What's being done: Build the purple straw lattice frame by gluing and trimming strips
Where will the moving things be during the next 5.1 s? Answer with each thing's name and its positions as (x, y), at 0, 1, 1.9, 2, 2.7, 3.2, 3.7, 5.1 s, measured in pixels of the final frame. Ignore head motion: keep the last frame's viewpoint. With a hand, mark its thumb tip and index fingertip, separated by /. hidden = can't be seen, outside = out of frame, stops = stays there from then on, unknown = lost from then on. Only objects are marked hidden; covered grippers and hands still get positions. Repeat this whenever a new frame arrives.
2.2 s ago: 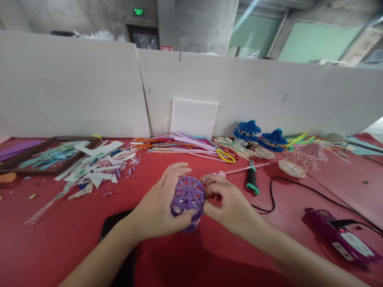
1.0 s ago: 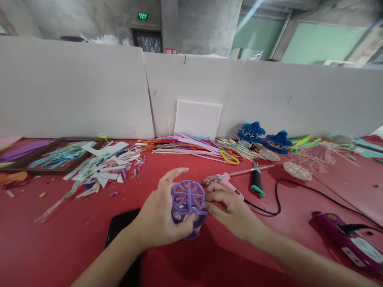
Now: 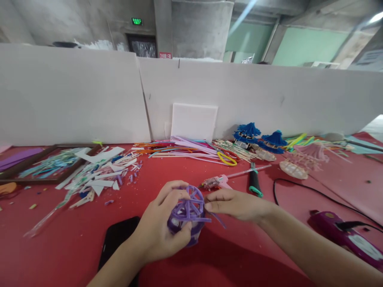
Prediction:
pink hot glue gun: (219, 183) (219, 183) (219, 183) (219, 183) (219, 183) (219, 183) (224, 174) (250, 240)
left hand: (184, 221)/(190, 201) (185, 223)/(192, 205) (184, 219)/(192, 210) (184, 220)/(193, 209) (186, 217)/(193, 212) (183, 219)/(193, 216) (182, 224)/(190, 211) (191, 229)/(179, 189)

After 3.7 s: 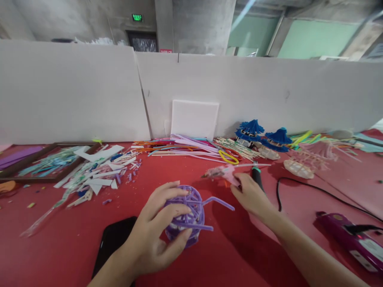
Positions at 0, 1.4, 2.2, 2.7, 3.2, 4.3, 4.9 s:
pink hot glue gun: (226, 173) (254, 247) (253, 244) (254, 236) (258, 234) hidden (227, 189)
left hand: (180, 227)/(188, 214) (190, 232)/(178, 190) (190, 227)/(179, 188) (190, 224)/(179, 188) (189, 223)/(179, 188) (188, 223)/(184, 193) (188, 220)/(192, 212)
right hand: (233, 184)/(233, 182) (247, 236)/(230, 223) (245, 233)/(240, 230) (252, 234)/(245, 227) (254, 228)/(250, 226) unknown

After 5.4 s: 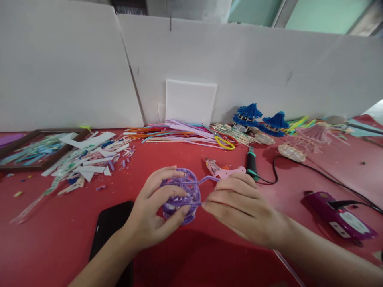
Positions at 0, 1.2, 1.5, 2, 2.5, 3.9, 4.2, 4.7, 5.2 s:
purple straw lattice frame: (182, 195) (179, 193) (180, 192) (181, 192) (181, 192) (184, 193) (183, 192) (179, 189) (178, 188)
left hand: (182, 203)/(186, 197) (193, 205)/(170, 168) (188, 201)/(171, 169) (188, 202)/(177, 170) (182, 203)/(189, 197) (177, 199)/(186, 201) (182, 199)/(186, 201) (180, 201)/(183, 193) (188, 194)/(169, 168)
right hand: (213, 206)/(204, 209) (215, 197)/(202, 201) (214, 198)/(202, 202) (213, 200)/(199, 203) (212, 198)/(199, 201) (209, 187)/(205, 189) (209, 187)/(205, 189) (208, 187)/(204, 188) (205, 187)/(202, 185)

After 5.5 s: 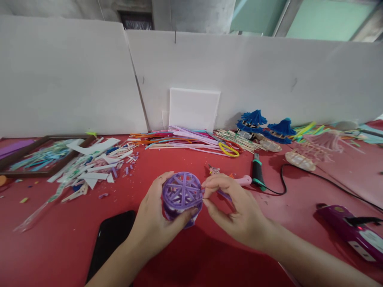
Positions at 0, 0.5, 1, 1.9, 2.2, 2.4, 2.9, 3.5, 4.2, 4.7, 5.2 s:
left hand: (191, 203)/(174, 175) (192, 210)/(174, 176) (189, 204)/(174, 176) (189, 206)/(174, 180) (191, 205)/(169, 178) (190, 205)/(170, 178) (190, 211)/(166, 180) (188, 206)/(166, 180) (179, 206)/(185, 203) (180, 206)/(183, 199) (181, 203)/(172, 181)
right hand: (209, 199)/(206, 194) (208, 202)/(207, 194) (209, 201)/(204, 198) (206, 206)/(198, 198) (200, 205)/(192, 197) (200, 209)/(190, 202) (199, 204)/(195, 206) (200, 205)/(202, 206) (197, 208)/(199, 210) (207, 211)/(192, 212) (204, 205)/(193, 207)

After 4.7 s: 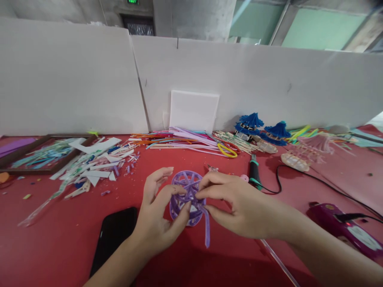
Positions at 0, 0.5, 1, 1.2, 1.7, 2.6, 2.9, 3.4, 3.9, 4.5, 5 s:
left hand: (182, 201)/(184, 194) (183, 199)/(174, 177) (185, 200)/(170, 176) (185, 201)/(171, 176) (189, 203)/(173, 178) (182, 201)/(185, 199) (181, 201)/(186, 199) (183, 203)/(187, 190) (167, 183)/(175, 181) (184, 201)/(190, 202) (184, 199)/(189, 200)
right hand: (207, 205)/(193, 207) (204, 200)/(194, 201) (204, 206)/(193, 201) (202, 208)/(194, 201) stops

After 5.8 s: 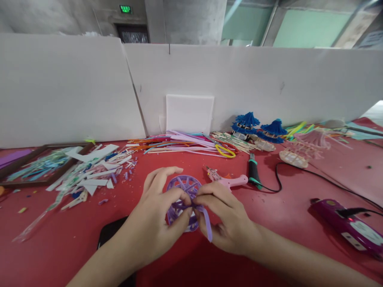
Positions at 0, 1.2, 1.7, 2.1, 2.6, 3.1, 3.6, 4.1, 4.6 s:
left hand: (183, 206)/(186, 208) (183, 207)/(185, 207) (184, 205)/(187, 206) (182, 207)/(186, 206) (180, 206)/(185, 207) (180, 208)/(185, 209) (183, 209)/(185, 210) (179, 213)/(183, 202) (132, 175)/(134, 190)
right hand: (199, 213)/(192, 206) (198, 212)/(191, 208) (198, 209)/(190, 209) (199, 213)/(191, 209) (200, 212)/(191, 209) (198, 212)/(190, 211) (196, 213)/(188, 213) (197, 214)/(190, 212) (197, 212)/(192, 209)

